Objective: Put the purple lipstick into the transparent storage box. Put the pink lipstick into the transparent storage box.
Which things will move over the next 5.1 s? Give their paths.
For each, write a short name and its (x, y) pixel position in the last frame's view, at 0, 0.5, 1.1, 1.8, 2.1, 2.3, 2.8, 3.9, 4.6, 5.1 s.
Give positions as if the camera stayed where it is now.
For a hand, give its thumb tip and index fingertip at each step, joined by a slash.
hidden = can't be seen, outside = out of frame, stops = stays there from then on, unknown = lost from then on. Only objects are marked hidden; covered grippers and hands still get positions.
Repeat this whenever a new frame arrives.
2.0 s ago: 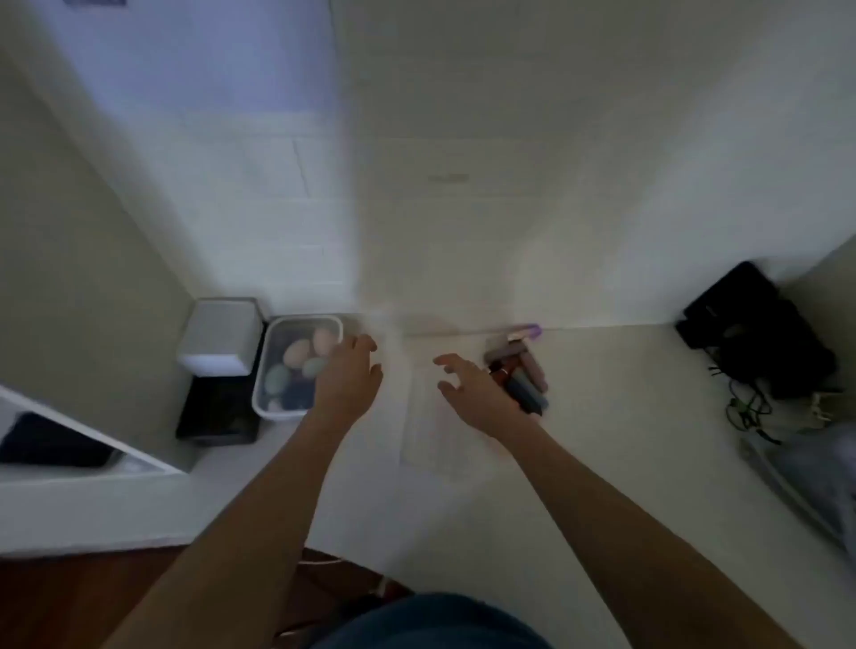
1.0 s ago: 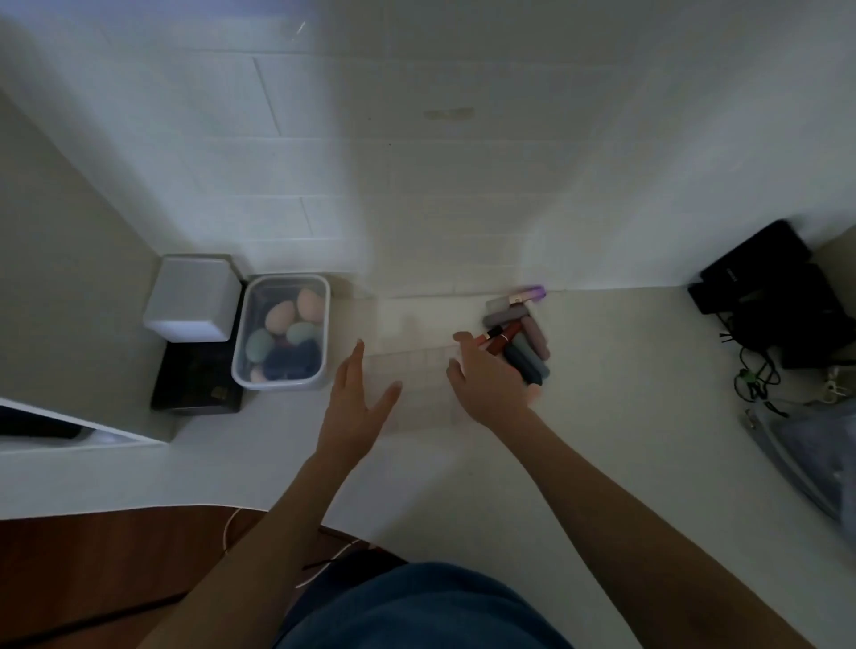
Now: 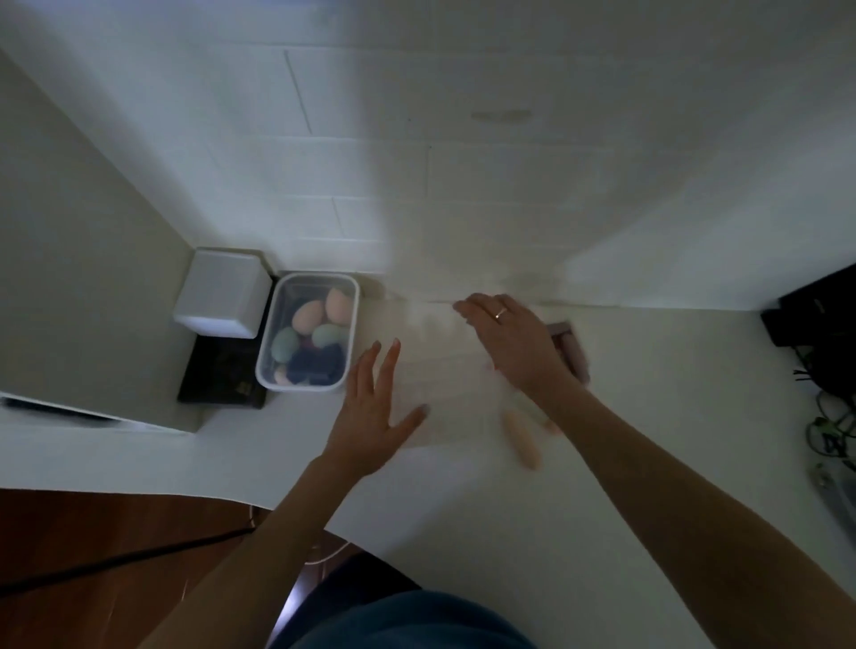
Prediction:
purple-capped lipstick: (455, 335) (391, 346) (392, 373) (402, 364) (395, 364) (401, 356) (399, 359) hidden (394, 374) (396, 367)
dusty pink lipstick: (574, 355) (574, 355) (574, 355) (574, 355) (574, 355) (574, 355) (573, 356) (460, 355) (462, 348) (417, 375)
left hand: (427, 402)/(393, 341) (398, 341)/(396, 331) (392, 363)/(393, 341) (368, 393)/(394, 351) (403, 384)/(409, 352) (411, 371)/(417, 348) (412, 373)/(419, 352) (434, 355)/(424, 362) (381, 346)/(382, 362) (390, 373)/(386, 363)
right hand: (484, 341)/(463, 306) (406, 408)/(388, 391) (397, 342)/(395, 331) (392, 369)/(397, 365) (453, 341)/(443, 339) (546, 344)/(538, 338) (573, 346)/(583, 365) (489, 347)/(491, 349) (486, 335)/(496, 332) (428, 368)/(429, 369)

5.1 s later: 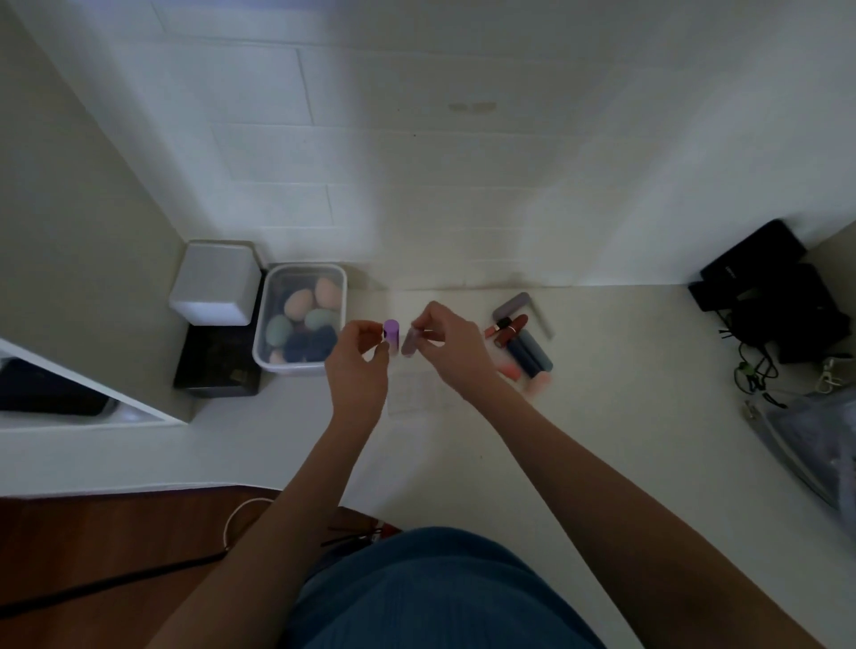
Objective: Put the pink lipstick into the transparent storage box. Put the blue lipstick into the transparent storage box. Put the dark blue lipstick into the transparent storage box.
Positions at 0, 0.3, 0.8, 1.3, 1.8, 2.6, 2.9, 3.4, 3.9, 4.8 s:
gray-blue lipstick: (535, 351) (535, 351) (532, 345) (532, 326) (497, 348) (487, 341) (451, 325) (427, 342) stops
dark blue lipstick: (522, 357) (522, 357) (522, 357) (522, 357) (522, 357) (522, 357) (522, 357) (522, 357) (521, 354) (495, 355)
left hand: (387, 337)/(382, 330) (389, 345)/(385, 332) (392, 364)/(383, 348) (422, 334)/(422, 313) (477, 364)/(479, 346) (454, 355)/(474, 363) (398, 378)/(408, 379) (391, 390)/(400, 381) (398, 405)/(409, 392) (479, 383)/(485, 356)
right hand: (419, 334)/(421, 334) (426, 322)/(424, 323) (531, 361)/(545, 356) (537, 330)/(530, 331) (519, 348)/(525, 327) (503, 325)/(506, 310) (456, 317)/(461, 302) (428, 337)/(425, 330) (517, 353)/(533, 341) (502, 350)/(500, 327)

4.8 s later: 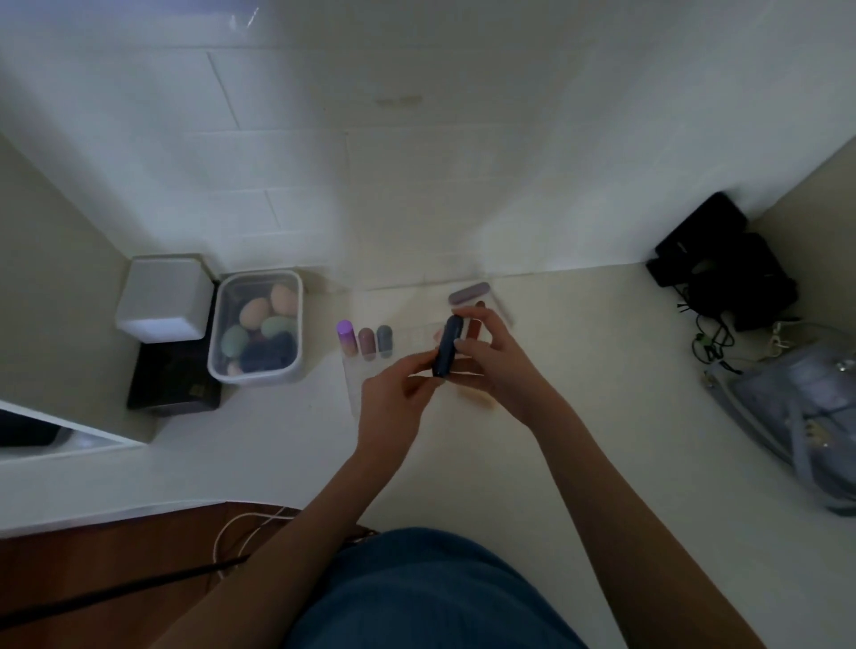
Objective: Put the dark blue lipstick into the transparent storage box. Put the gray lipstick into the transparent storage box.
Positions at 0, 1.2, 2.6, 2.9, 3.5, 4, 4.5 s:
dark blue lipstick: (448, 347) (402, 335) stops
gray lipstick: (468, 293) (468, 293) (448, 357) (428, 361) (441, 342) (419, 331) (419, 331)
left hand: (434, 376)/(439, 348) (366, 401)/(378, 391) (439, 383)/(442, 380) (404, 362)/(418, 359) (390, 352)/(398, 355) (375, 370)/(378, 371) (380, 389)/(384, 385)
right hand: (455, 341)/(452, 318) (432, 299)/(429, 296) (448, 356)/(455, 326) (441, 359)/(460, 358) (436, 349)/(440, 323) (421, 333)/(421, 333) (510, 316)/(506, 315)

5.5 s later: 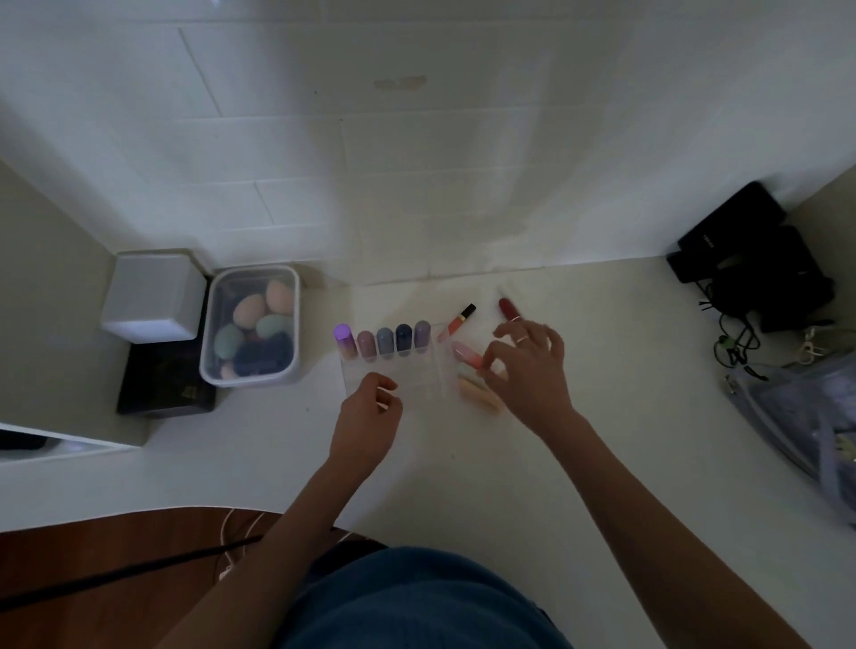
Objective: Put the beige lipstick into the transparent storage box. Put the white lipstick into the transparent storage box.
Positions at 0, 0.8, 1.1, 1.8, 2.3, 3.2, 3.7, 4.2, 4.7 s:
beige lipstick: (479, 393) (475, 389) (456, 398) (440, 380) (457, 333) (442, 330) stops
left hand: (394, 399)/(395, 389) (436, 385)/(447, 381) (442, 388)/(450, 363) (426, 399)/(414, 380) (412, 391)/(406, 379) (371, 389)/(367, 385) stops
right hand: (482, 371)/(490, 367) (470, 396)/(483, 390) (451, 399)/(458, 393) (464, 386)/(467, 358) (476, 327)/(482, 315) (493, 381)/(497, 356) (500, 374)/(486, 365) (493, 322)/(495, 321) (498, 317)/(510, 301)

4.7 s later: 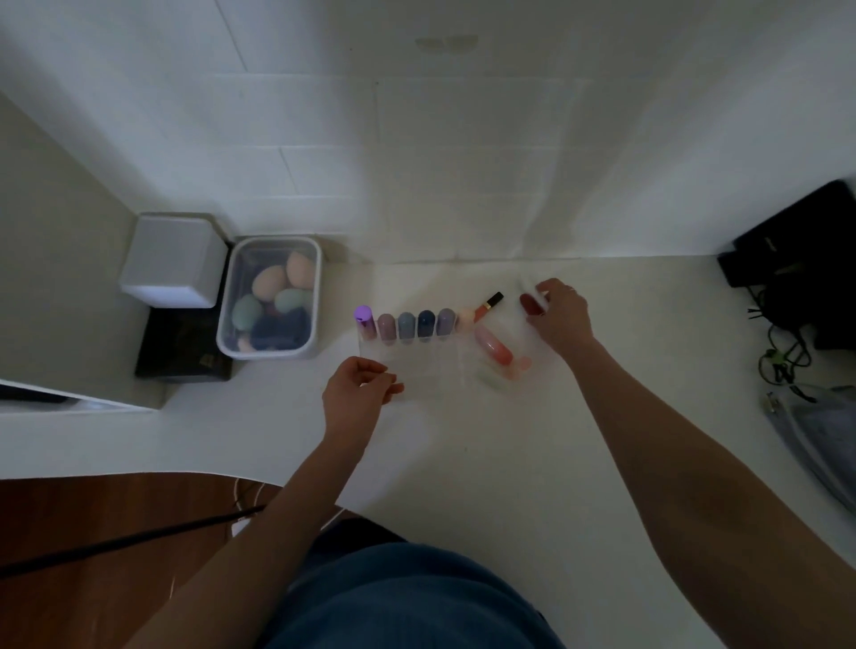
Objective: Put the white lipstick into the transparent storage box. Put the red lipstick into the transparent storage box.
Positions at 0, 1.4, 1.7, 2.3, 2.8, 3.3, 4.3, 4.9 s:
white lipstick: (535, 293) (470, 345) (452, 341) (391, 332) (368, 352) stops
pale pink lipstick: (518, 368) (518, 368) (518, 368) (518, 368) (518, 368) (518, 368) (452, 384) (407, 401)
left hand: (385, 377)/(383, 372) (441, 361)/(450, 331) (421, 358)/(435, 345) (337, 398)/(357, 365) (337, 394)/(359, 367) (361, 395)/(387, 381) (455, 382)/(454, 377) (412, 401)/(410, 391)
right hand: (526, 309)/(540, 293) (491, 350)/(476, 308) (484, 335)/(469, 306) (413, 311)/(402, 303) (375, 356)/(366, 354) (536, 336)/(536, 325) (501, 344)/(493, 346) (478, 305)/(484, 303)

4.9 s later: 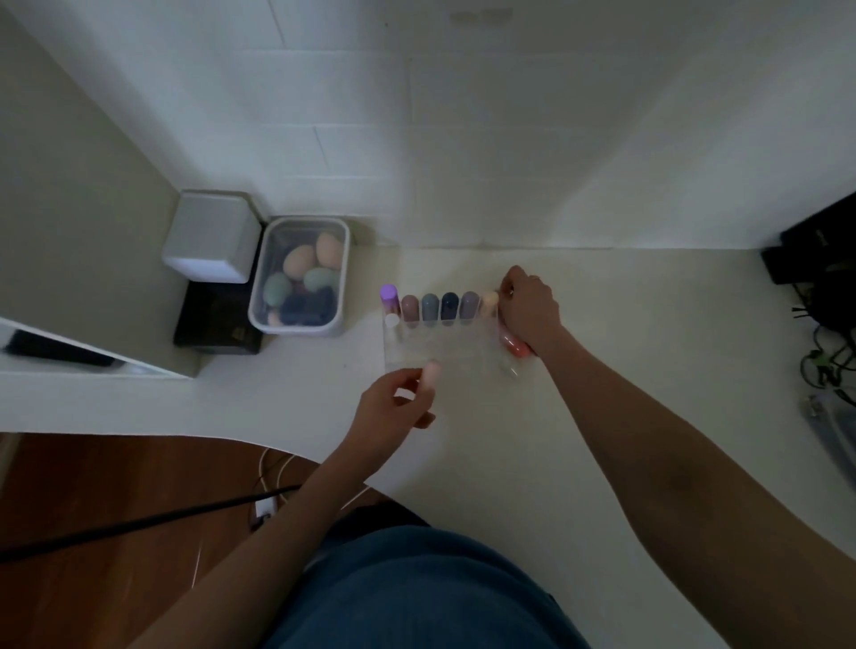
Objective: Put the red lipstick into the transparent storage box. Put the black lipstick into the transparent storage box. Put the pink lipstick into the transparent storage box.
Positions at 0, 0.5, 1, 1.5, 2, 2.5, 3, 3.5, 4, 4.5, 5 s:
orange-red lip gloss with black cap: (508, 291) (508, 288) (509, 283) (480, 326) (422, 310) (412, 333) stops
dark red lipstick: (512, 345) (512, 345) (512, 345) (512, 345) (512, 345) (512, 345) (523, 341) (532, 338) (458, 323) (427, 327) (425, 330)
pale pink lipstick: (427, 383) (425, 384) (416, 354) (423, 340) (367, 368) (384, 364) (419, 378) (404, 389) (404, 373) (396, 365) (408, 355)
left hand: (432, 381)/(430, 371) (428, 389)/(430, 380) (427, 349)/(440, 369) (456, 353)/(452, 358) (369, 351)/(379, 375) (378, 366)/(398, 362) (415, 373)/(432, 372) (399, 379)/(422, 383) (399, 368)/(420, 372) (386, 366)/(404, 368) (404, 354)/(413, 348)
right hand: (503, 291)/(509, 290) (509, 286)/(522, 296) (508, 289)/(502, 302) (494, 319)/(477, 309) (422, 312)/(427, 305) (426, 324)/(425, 311) (496, 342)/(493, 328) (537, 347)/(536, 332) (460, 324)/(467, 298) (437, 319)/(439, 308) (453, 323)/(447, 308)

